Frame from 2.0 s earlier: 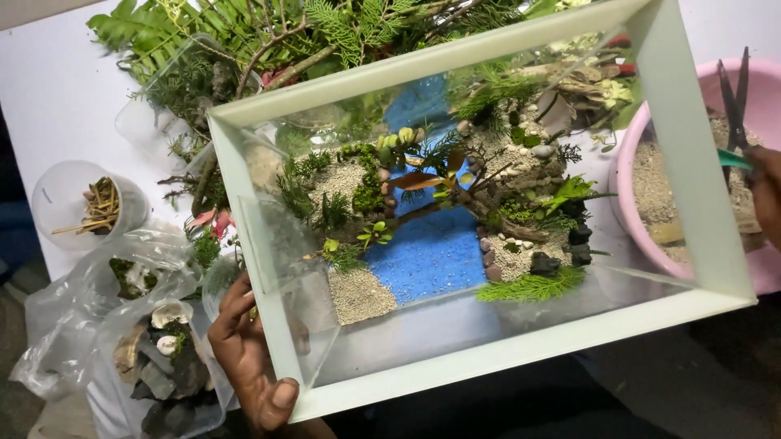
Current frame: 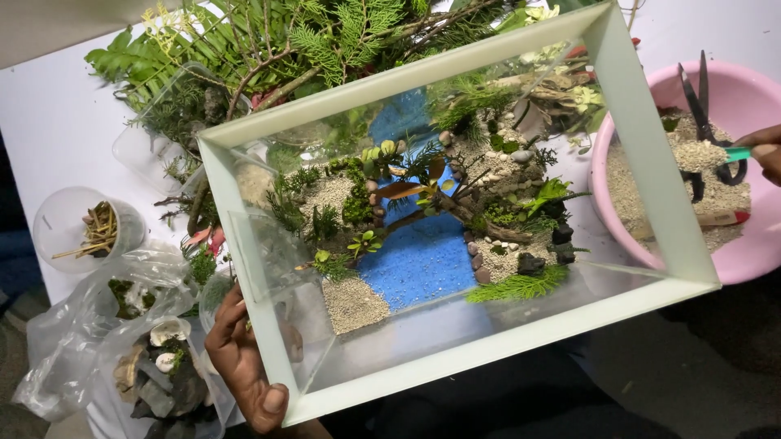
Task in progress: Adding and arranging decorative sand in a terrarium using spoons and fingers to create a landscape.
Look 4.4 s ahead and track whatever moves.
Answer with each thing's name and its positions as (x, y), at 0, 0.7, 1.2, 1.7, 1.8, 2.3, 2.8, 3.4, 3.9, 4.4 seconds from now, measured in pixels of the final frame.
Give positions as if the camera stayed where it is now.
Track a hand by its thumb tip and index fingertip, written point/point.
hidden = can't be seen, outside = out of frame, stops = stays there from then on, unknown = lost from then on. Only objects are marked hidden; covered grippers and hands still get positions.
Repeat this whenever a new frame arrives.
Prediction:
green plastic spoon: (722, 155) hidden hidden (545, 213) (487, 233) (363, 305) (371, 299) (373, 293) (364, 287) (353, 281)
left hand: (277, 387)/(242, 307) (273, 386)/(240, 306) (271, 387)/(239, 302) (249, 396)/(243, 302) (248, 398)/(243, 304) (231, 404)/(239, 308) (232, 404)/(239, 305) (238, 402)/(243, 306) (235, 402)/(241, 307) (231, 405)/(241, 307)

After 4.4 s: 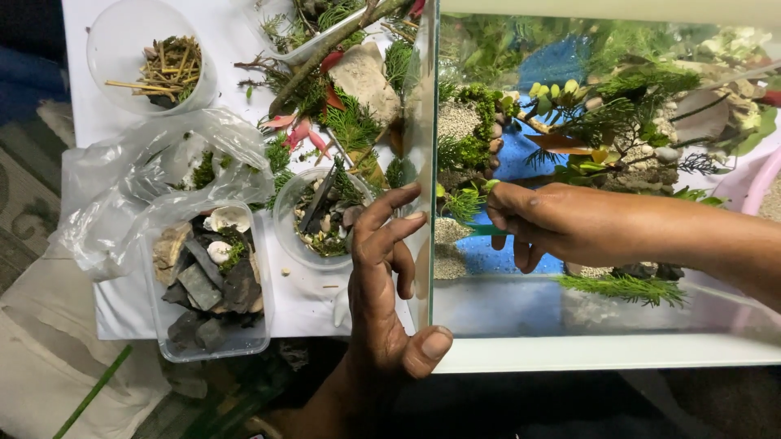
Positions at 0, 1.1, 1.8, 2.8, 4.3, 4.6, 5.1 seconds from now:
green plastic spoon: (470, 229) (455, 229) (457, 229) (459, 248) (453, 248) (451, 238) (452, 229)
right hand: (497, 227)/(512, 236) (489, 266)/(461, 248) (519, 262)/(464, 247) (514, 262)/(477, 262) (527, 252)/(462, 256) (510, 254)/(462, 246) (515, 256)/(462, 245)

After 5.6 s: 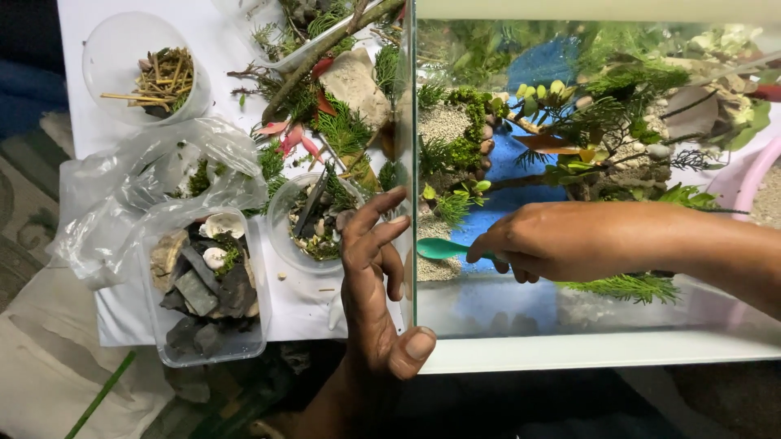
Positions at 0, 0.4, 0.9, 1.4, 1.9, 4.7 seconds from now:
green plastic spoon: (453, 249) (463, 241) (603, 229) (715, 220) outside outside
left hand: (419, 331)/(406, 222) (422, 333)/(405, 221) (432, 334)/(396, 222) (423, 324)/(387, 217) (415, 318)/(371, 212) (437, 319)/(403, 211)
right hand: (512, 260)/(479, 270) (533, 255)/(522, 268) unknown

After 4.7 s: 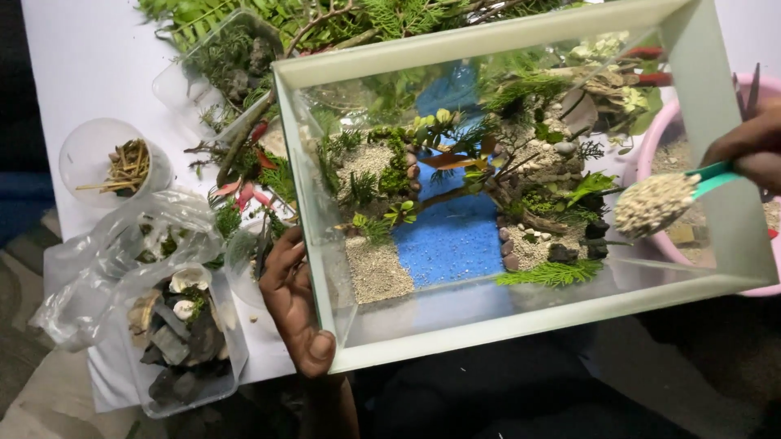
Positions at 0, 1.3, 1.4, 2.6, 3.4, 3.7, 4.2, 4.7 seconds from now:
green plastic spoon: (691, 187) (392, 276) (392, 278) (384, 274) (389, 263) (397, 275) (407, 268) (410, 266)
left hand: (324, 337)/(297, 251) (290, 332)/(296, 243) (291, 332)/(296, 244) (296, 324)/(299, 242) (296, 321)/(300, 241) (298, 321)/(301, 242) (295, 313)/(299, 239) (304, 314)/(305, 248)
right hand: (738, 161)/(700, 181) (414, 268)/(404, 265) (421, 269)/(399, 266) (429, 259)/(385, 261) (429, 264)/(404, 256) (450, 266)/(417, 268) (449, 264)/(425, 260) (473, 250)/(454, 258)

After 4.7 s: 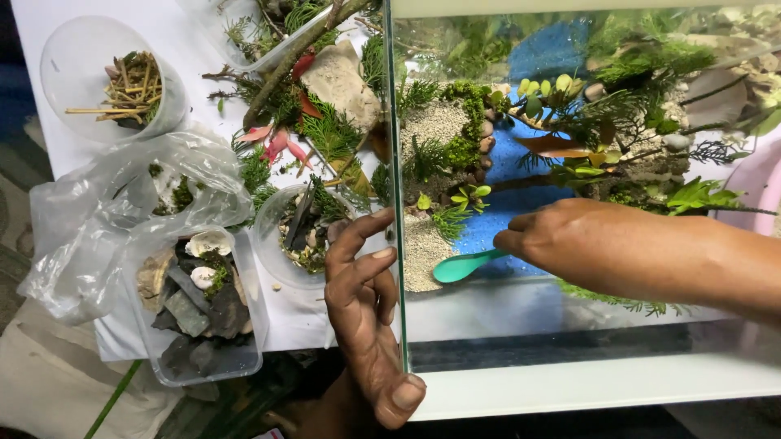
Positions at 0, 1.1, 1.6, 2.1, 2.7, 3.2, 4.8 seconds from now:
green plastic spoon: (471, 262) (548, 284) (717, 238) outside hidden hidden hidden
left hand: (411, 374)/(392, 260) (407, 388)/(384, 258) (411, 381)/(372, 256) (395, 364)/(363, 253) (410, 367)/(367, 247) (398, 355)/(366, 238) (410, 350)/(372, 236)
right hand: (552, 258)/(527, 262) (639, 263)/(580, 263) unknown

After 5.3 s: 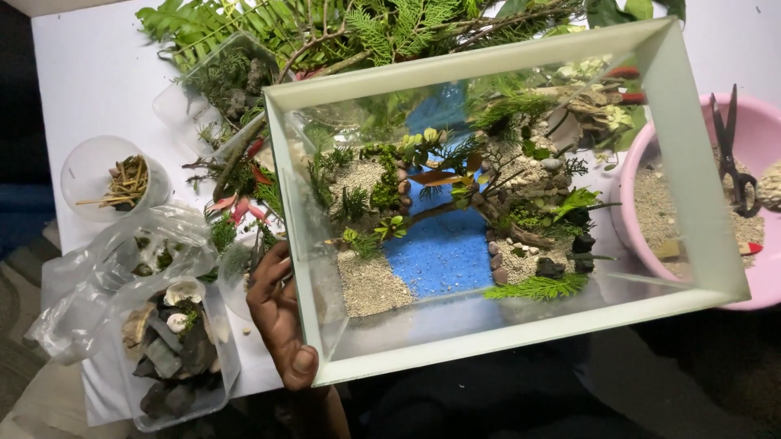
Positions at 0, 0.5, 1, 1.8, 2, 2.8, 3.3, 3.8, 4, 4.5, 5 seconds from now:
green plastic spoon: hidden (627, 227) (450, 279) (373, 297) (370, 293) (356, 293) (359, 305) (368, 303) (370, 296) (381, 294) (376, 283)
left hand: (308, 350)/(282, 266) (297, 358)/(284, 267) (281, 363)/(282, 270) (268, 357)/(280, 269) (273, 357)/(281, 268) (276, 347)/(280, 265) stops

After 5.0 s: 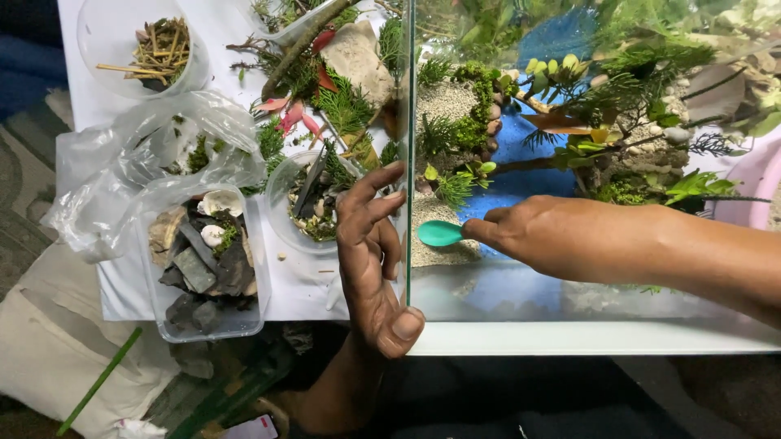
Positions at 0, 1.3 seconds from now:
green plastic spoon: (451, 233) outside
left hand: (408, 308)/(401, 198) (402, 312)/(375, 203)
right hand: (497, 245)/(460, 230) outside

